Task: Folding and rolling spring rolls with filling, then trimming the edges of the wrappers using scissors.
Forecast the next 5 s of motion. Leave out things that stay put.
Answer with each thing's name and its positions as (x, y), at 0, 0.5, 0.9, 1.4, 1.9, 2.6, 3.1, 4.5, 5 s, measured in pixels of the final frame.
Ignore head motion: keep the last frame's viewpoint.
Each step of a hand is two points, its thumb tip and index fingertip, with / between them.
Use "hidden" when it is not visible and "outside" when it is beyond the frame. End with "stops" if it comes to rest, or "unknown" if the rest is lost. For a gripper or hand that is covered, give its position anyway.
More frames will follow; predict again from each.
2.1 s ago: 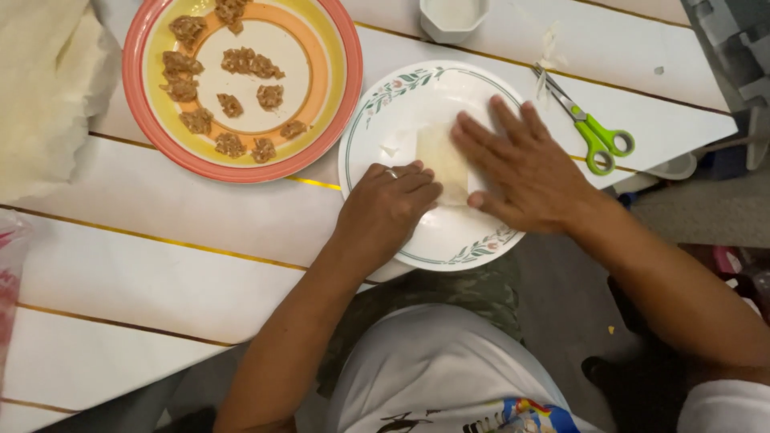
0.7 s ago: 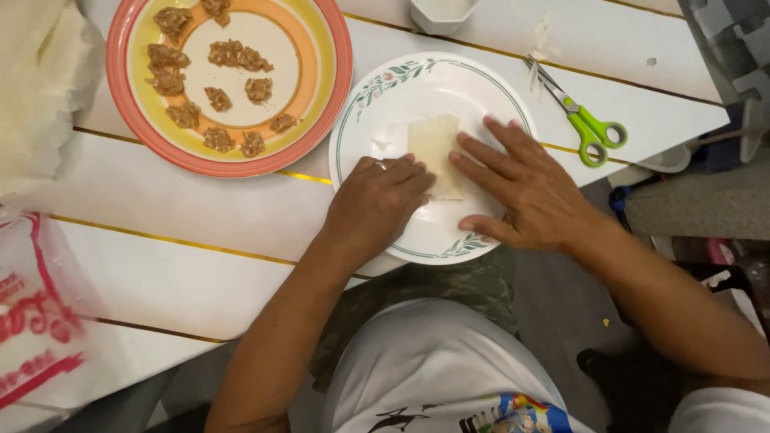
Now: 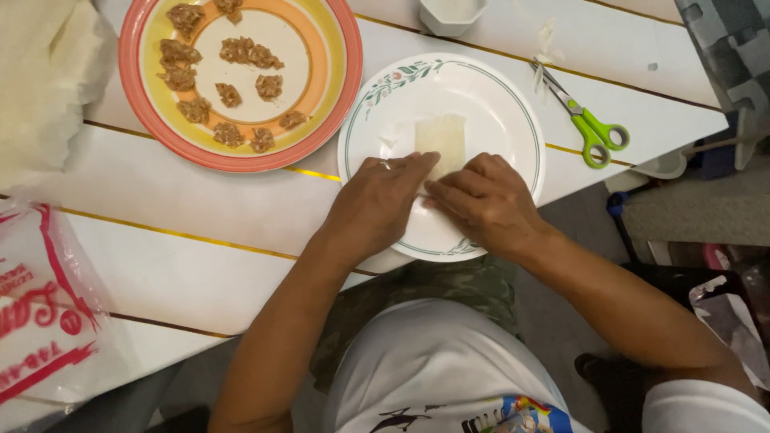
left hand: (410, 187)/(430, 162) (417, 187)/(436, 180) (417, 187)/(438, 182) (417, 189)/(438, 182) (421, 194)/(437, 179) (429, 193)/(434, 188) (427, 191)/(428, 192) (427, 172)/(431, 173) (424, 167)/(430, 160)
right hand: (427, 199)/(424, 187) (424, 199)/(431, 190) (447, 195)/(446, 192) (438, 197)/(442, 186) (453, 193)/(446, 187) (458, 195)/(452, 189) (461, 197)/(457, 188) (466, 173)/(464, 171) (465, 170)/(461, 161)

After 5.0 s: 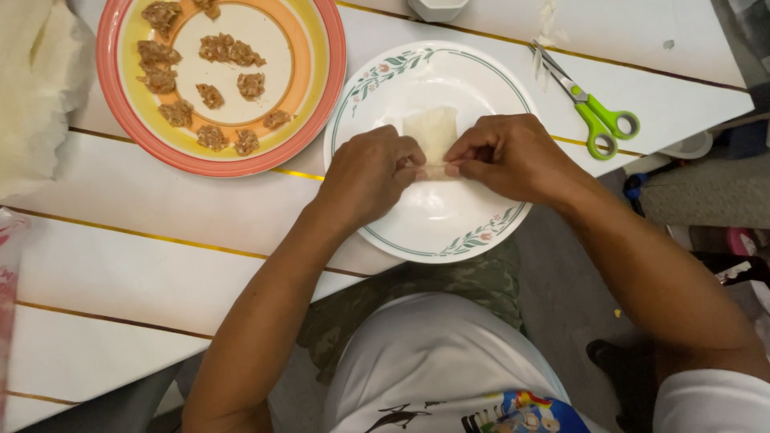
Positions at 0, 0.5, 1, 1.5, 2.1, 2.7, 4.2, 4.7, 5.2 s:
left hand: (410, 168)/(418, 161) (411, 175)/(420, 163) (414, 174)/(409, 173) (413, 173)/(417, 170) (414, 159)/(412, 158) (404, 157)/(412, 155) (406, 155)/(411, 153) (405, 152)/(411, 156) (400, 148)/(411, 150)
right hand: (454, 170)/(450, 161) (461, 173)/(456, 154) (449, 179)/(445, 167) (446, 174)/(446, 165) (454, 160)/(448, 154) (448, 166)/(445, 154) (457, 158)/(455, 149) (438, 160)/(439, 151) (439, 150)/(434, 142)

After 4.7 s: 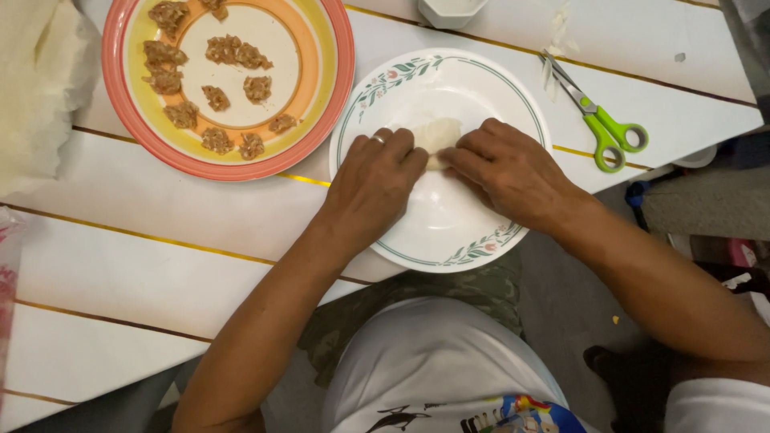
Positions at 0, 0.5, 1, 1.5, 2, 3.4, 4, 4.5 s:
left hand: (412, 159)/(418, 162) (407, 155)/(418, 157) (412, 150)/(415, 152) (421, 148)/(429, 145) (424, 146)/(434, 138) (393, 136)/(420, 142) (392, 135)/(421, 139) (398, 139)/(425, 141)
right hand: (446, 168)/(446, 159) (447, 158)/(441, 150) (455, 155)/(449, 151) (454, 160)/(455, 131) (459, 150)/(456, 146) (461, 48)/(462, 6) (470, 15)/(466, 5) (487, 155)/(453, 110)

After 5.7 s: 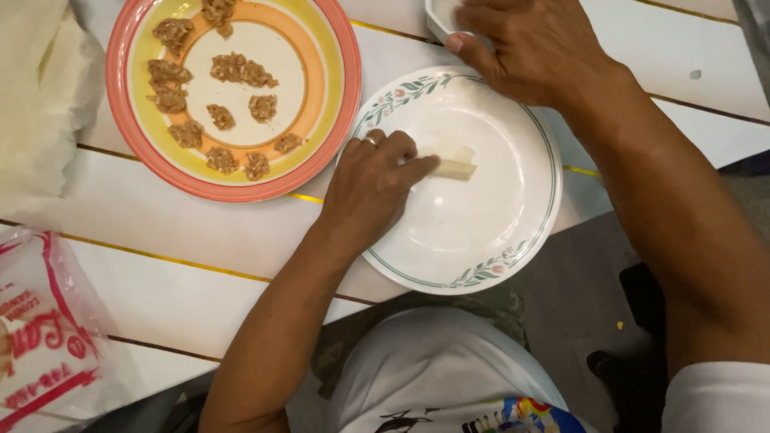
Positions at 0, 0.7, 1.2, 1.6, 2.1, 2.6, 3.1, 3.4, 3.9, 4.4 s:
spring roll in pale wrapper: (448, 166) (451, 171) (452, 169) (450, 169) (447, 169) (446, 167) (448, 160) (447, 153) (447, 152) (436, 177)
left hand: (402, 159)/(434, 161) (400, 163)/(435, 165) (408, 164)/(435, 165) (413, 162)/(437, 163) (426, 171)/(436, 164) (430, 165)/(433, 160) (431, 163)/(442, 146) (432, 148)/(434, 150) (435, 152)/(430, 150) (429, 190)/(435, 159)
right hand: (456, 34)/(481, 41) (469, 195)/(430, 146) (471, 196)/(431, 141) (490, 207)/(463, 145) (462, 183)/(459, 168) (459, 180)/(461, 159) (464, 164)/(465, 159) (455, 164)/(455, 141) (448, 163)/(451, 142) (446, 187)/(440, 169)

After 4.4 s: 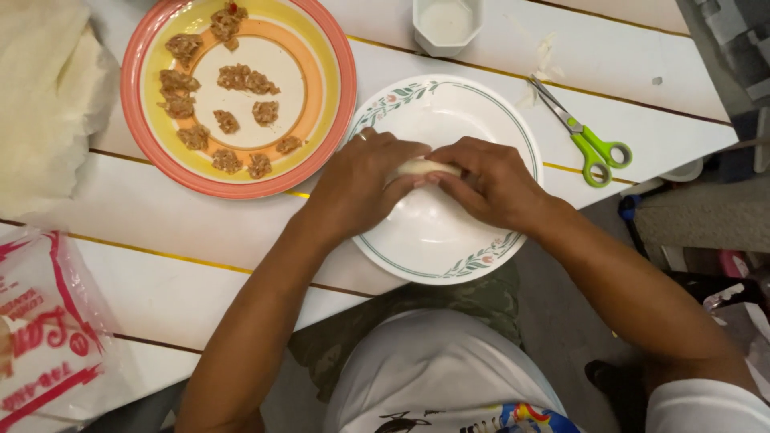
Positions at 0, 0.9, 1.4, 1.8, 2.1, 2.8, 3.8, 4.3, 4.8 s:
spring roll in pale wrapper: (426, 167) (434, 181) (431, 179) (429, 179) (430, 184) (429, 190) (429, 193) stops
left hand: (420, 179)/(424, 151) (424, 193)/(435, 176) (433, 195)/(440, 165) (430, 194)/(439, 168) (433, 198)/(441, 172) (434, 200)/(445, 177) (437, 201)/(456, 179) (433, 202)/(455, 183) (433, 206)/(454, 184)
right hand: (435, 176)/(429, 159) (433, 189)/(437, 168) (439, 187)/(442, 162) (450, 194)/(467, 165) (446, 197)/(464, 171) (455, 199)/(461, 186) (451, 199)/(457, 192) (446, 205)/(468, 173) (444, 205)/(456, 195)

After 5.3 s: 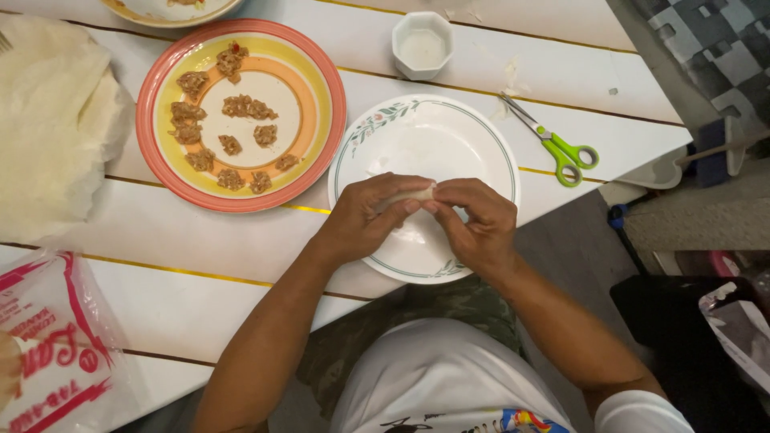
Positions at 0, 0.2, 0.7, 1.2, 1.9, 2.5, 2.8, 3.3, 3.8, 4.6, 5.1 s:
green-handled scissors: (549, 137) (549, 137) (549, 137) (549, 137) (549, 137) (550, 138) (546, 132) (560, 145) (563, 159) (567, 166) (531, 209)
left hand: (416, 198)/(433, 181) (414, 198)/(432, 173) (414, 206)/(419, 179) (416, 206)/(423, 197) stops
right hand: (427, 199)/(431, 198) (429, 205)/(448, 182) (420, 214)/(428, 186) (419, 215)/(429, 194) (429, 206)/(431, 187) (553, 174)/(568, 161) (562, 153)/(576, 136) (584, 168)/(590, 153) (569, 193)/(589, 179) (564, 205)/(580, 177) (546, 261)/(534, 215)

